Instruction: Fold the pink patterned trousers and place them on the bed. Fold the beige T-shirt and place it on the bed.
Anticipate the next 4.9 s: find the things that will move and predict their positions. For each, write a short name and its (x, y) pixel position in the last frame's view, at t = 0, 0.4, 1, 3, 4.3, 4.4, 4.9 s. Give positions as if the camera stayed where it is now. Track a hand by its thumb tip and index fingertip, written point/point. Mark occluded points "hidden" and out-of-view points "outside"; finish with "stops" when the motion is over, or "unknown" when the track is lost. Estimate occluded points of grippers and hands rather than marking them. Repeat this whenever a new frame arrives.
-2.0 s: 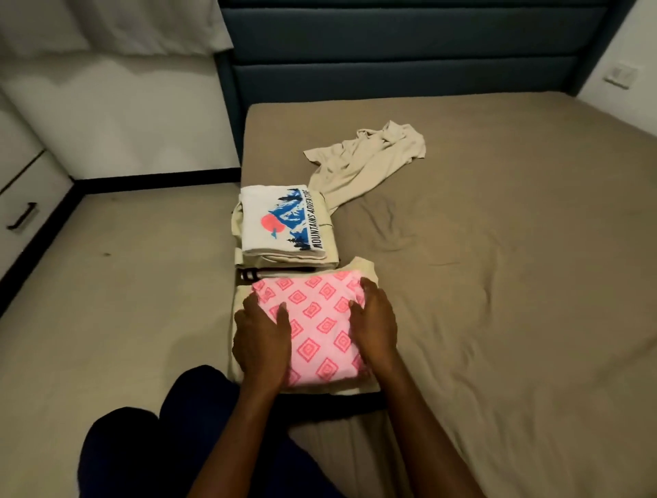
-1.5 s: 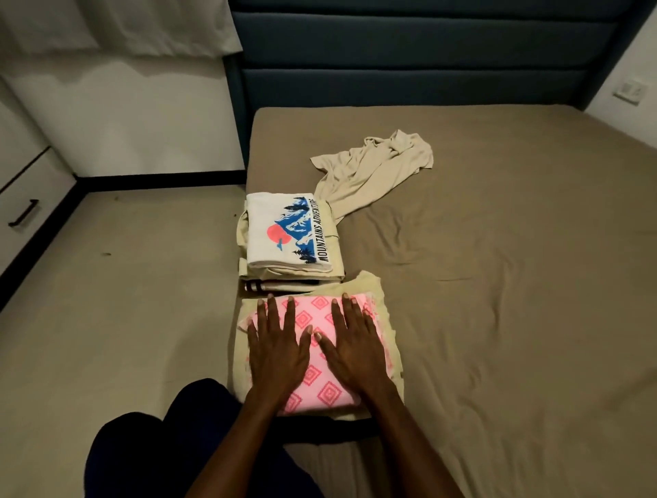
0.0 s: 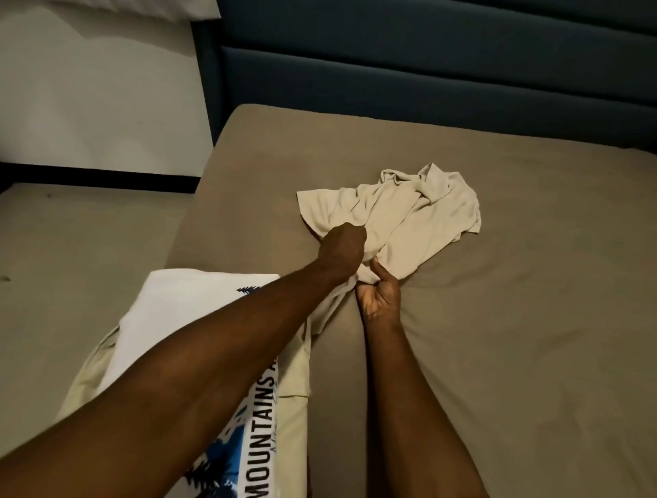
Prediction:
beige T-shirt: (395, 221) (456, 316) outside hidden hidden hidden hidden

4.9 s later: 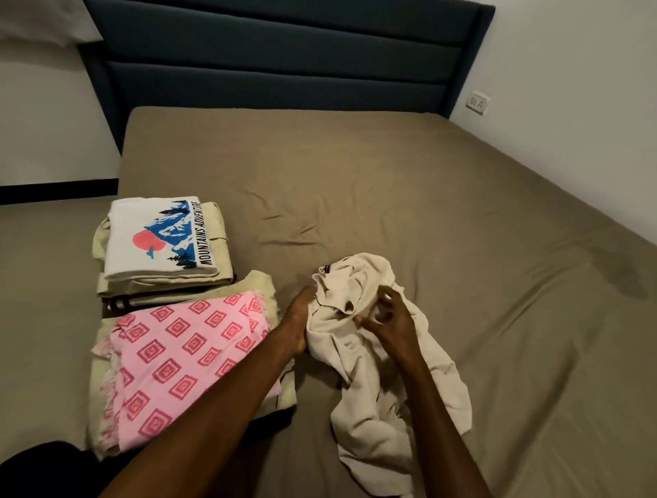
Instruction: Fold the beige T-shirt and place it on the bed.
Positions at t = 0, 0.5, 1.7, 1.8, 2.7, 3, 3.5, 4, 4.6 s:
beige T-shirt: (375, 370) (373, 365) (380, 377) (380, 379) (527, 340) (579, 383) (522, 287) (428, 312) (422, 312)
left hand: (323, 288)/(338, 296) (345, 318)/(324, 322) (302, 326)/(310, 319) (316, 335)/(317, 327) (400, 96)/(403, 86) (445, 47)/(434, 87) (434, 33)/(455, 28) (449, 440)/(425, 395) (407, 418)/(396, 409)
right hand: (358, 319)/(375, 298) (378, 393)/(374, 382) (363, 353)/(380, 345) (371, 364)/(384, 353) outside outside outside (494, 374)/(505, 366) (503, 384)/(528, 373)

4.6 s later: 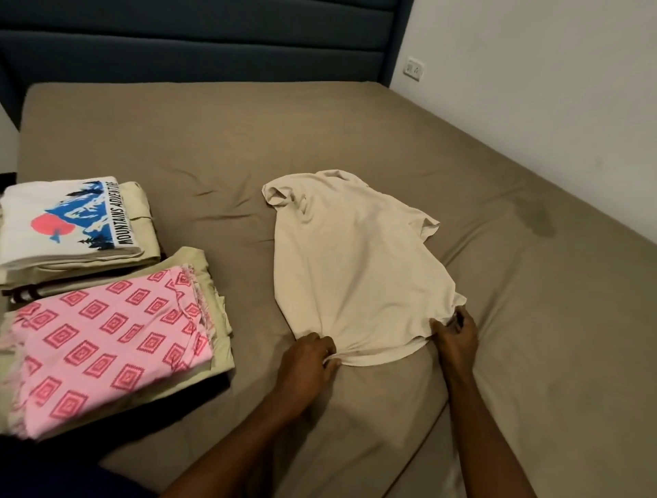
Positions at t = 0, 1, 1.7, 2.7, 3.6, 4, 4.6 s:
beige T-shirt: (354, 267) (326, 258) (337, 256) (437, 115) (375, 361) (373, 331) (361, 294)
left hand: (343, 364)/(333, 358) (166, 271)/(182, 259) (191, 275)/(196, 264) (209, 98)/(238, 85) (223, 447)/(230, 453) (277, 333)/(279, 336) (302, 209)/(282, 219)
right hand: (431, 322)/(453, 310) (425, 326)/(432, 318) (456, 321)/(447, 320) (608, 151)/(626, 120) (525, 465)/(511, 453) (478, 317)/(476, 312) (433, 241)/(439, 244)

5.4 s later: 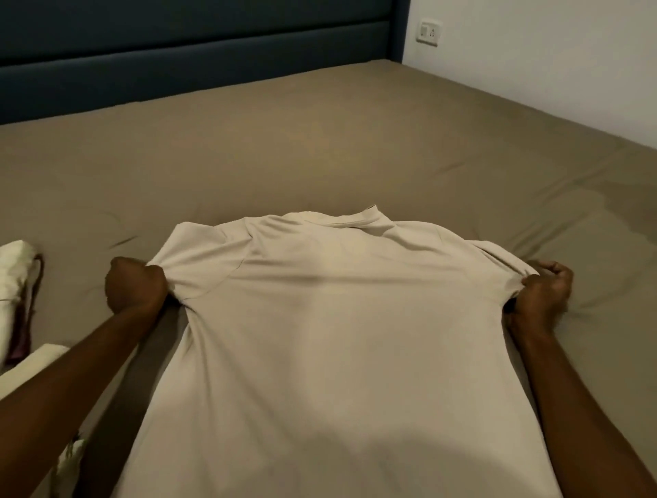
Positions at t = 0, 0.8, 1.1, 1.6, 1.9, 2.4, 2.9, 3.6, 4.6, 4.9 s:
beige T-shirt: (344, 390) (361, 335) (373, 332) (384, 334) (389, 330) (392, 331) (391, 326) (390, 341) (341, 350) (324, 330)
left hand: (146, 281)/(137, 275) (386, 207)/(388, 208) (442, 217)/(434, 221) (510, 237)/(489, 246) (519, 237)/(511, 242) (525, 242)/(505, 250) (522, 244)/(521, 248) (478, 222)/(472, 219) (157, 271)/(147, 281) (153, 276)/(147, 283)
right hand: (527, 289)/(539, 267) (524, 269)/(532, 254) (526, 267)/(553, 251) (531, 268)/(549, 261) (540, 262)/(561, 256) (543, 256)/(555, 252) (532, 263)/(546, 253) (487, 258)/(504, 242) (221, 247)/(241, 231) (182, 234)/(173, 235)

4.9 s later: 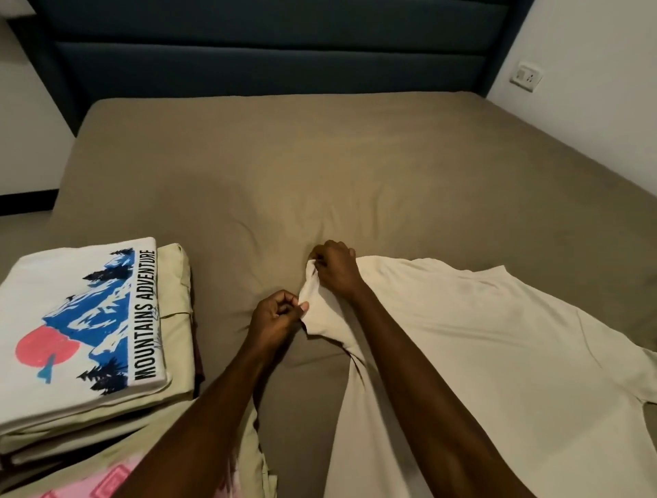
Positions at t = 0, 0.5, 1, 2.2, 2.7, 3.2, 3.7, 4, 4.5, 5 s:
beige T-shirt: (498, 411) (490, 415) (516, 492) outside outside outside outside outside outside outside
left hand: (305, 308)/(299, 315) (299, 302)/(296, 313) (326, 368)/(308, 339) outside/(292, 464) outside outside outside outside outside outside
right hand: (324, 266)/(312, 264) (355, 276)/(353, 261) (411, 308)/(414, 289) (326, 490)/(336, 422) outside outside outside outside outside outside

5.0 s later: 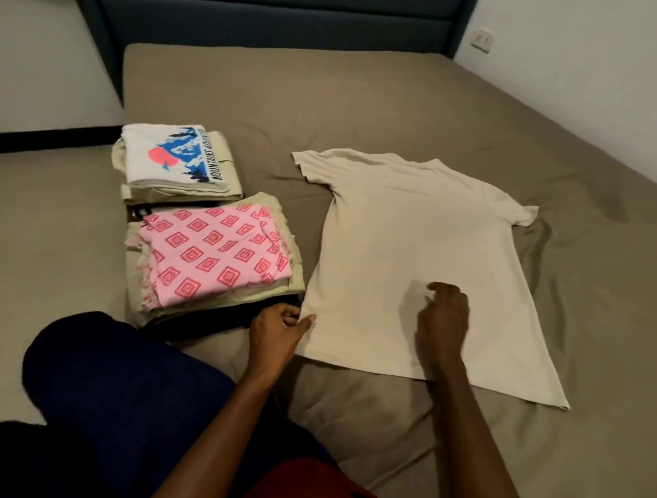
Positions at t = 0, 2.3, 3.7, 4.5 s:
beige T-shirt: (421, 262) (454, 272) (438, 273) (436, 245)
left hand: (314, 317)/(300, 319) (385, 307)/(362, 312) (413, 236)/(395, 214) (390, 165)/(376, 166)
right hand: (438, 311)/(434, 291) (439, 218)/(461, 220) (444, 200)/(458, 206) (442, 181)/(446, 186)

